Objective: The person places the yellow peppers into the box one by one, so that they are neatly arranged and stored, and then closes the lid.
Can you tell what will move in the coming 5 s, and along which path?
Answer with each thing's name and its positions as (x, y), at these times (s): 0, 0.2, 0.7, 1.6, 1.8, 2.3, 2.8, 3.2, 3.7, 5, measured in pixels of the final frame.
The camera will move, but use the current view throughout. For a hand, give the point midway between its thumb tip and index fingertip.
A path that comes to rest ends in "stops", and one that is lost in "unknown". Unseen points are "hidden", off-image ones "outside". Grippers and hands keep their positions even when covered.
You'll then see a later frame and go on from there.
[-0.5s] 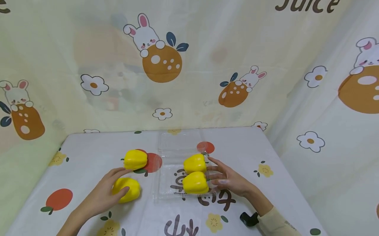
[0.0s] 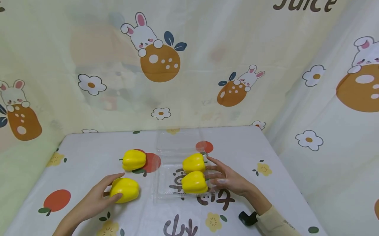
yellow bell pepper: (125, 190) (125, 190) (124, 190) (125, 189) (125, 189) (130, 183) (139, 182) (146, 181) (157, 180) (167, 181)
left hand: (134, 182) (132, 183) (132, 184) (132, 182) (132, 182) (136, 176) (145, 174) (152, 173) (162, 173) (174, 176)

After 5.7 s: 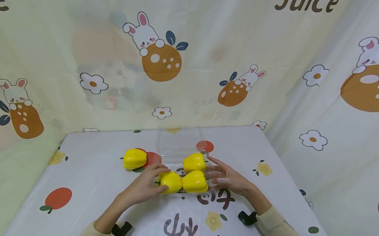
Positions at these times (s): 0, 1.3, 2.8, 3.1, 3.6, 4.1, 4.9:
left hand: (177, 178) (176, 180) (169, 168) (157, 158) (143, 151) (139, 152) (140, 153)

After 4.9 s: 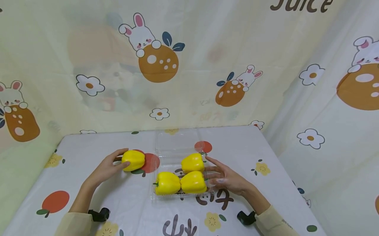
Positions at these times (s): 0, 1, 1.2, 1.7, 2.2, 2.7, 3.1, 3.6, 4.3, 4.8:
yellow bell pepper: (133, 161) (133, 160) (133, 159) (137, 157) (141, 155) (148, 155) (155, 158) (162, 160) (165, 161) (167, 161)
left hand: (138, 154) (137, 154) (138, 153) (141, 152) (144, 151) (151, 152) (159, 155) (165, 157) (170, 157) (172, 158)

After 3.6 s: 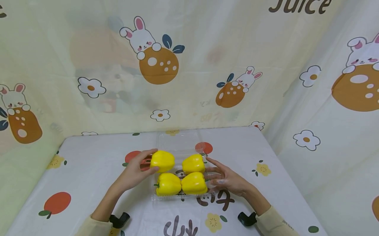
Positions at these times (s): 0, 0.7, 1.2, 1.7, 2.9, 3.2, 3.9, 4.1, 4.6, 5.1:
yellow bell pepper: (162, 161) (166, 162) (167, 162) (168, 162) (168, 163) stops
left hand: (166, 158) (170, 158) (172, 159) (173, 159) (174, 160) stops

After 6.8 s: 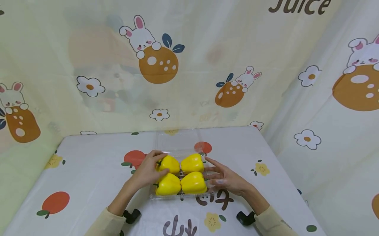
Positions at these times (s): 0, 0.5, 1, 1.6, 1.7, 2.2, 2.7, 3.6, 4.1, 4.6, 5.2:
left hand: (175, 161) (175, 160) (174, 161) (176, 160) (176, 159) (166, 147) (160, 143) (162, 145) (162, 145) stops

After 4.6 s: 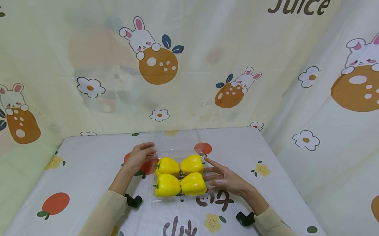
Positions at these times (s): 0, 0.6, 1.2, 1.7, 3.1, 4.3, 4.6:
left hand: (161, 145) (161, 143) (160, 142) (159, 145) (159, 166) (159, 194) (159, 197)
right hand: (212, 168) (212, 168) (212, 168) (213, 168) (213, 168) (219, 181) (218, 190)

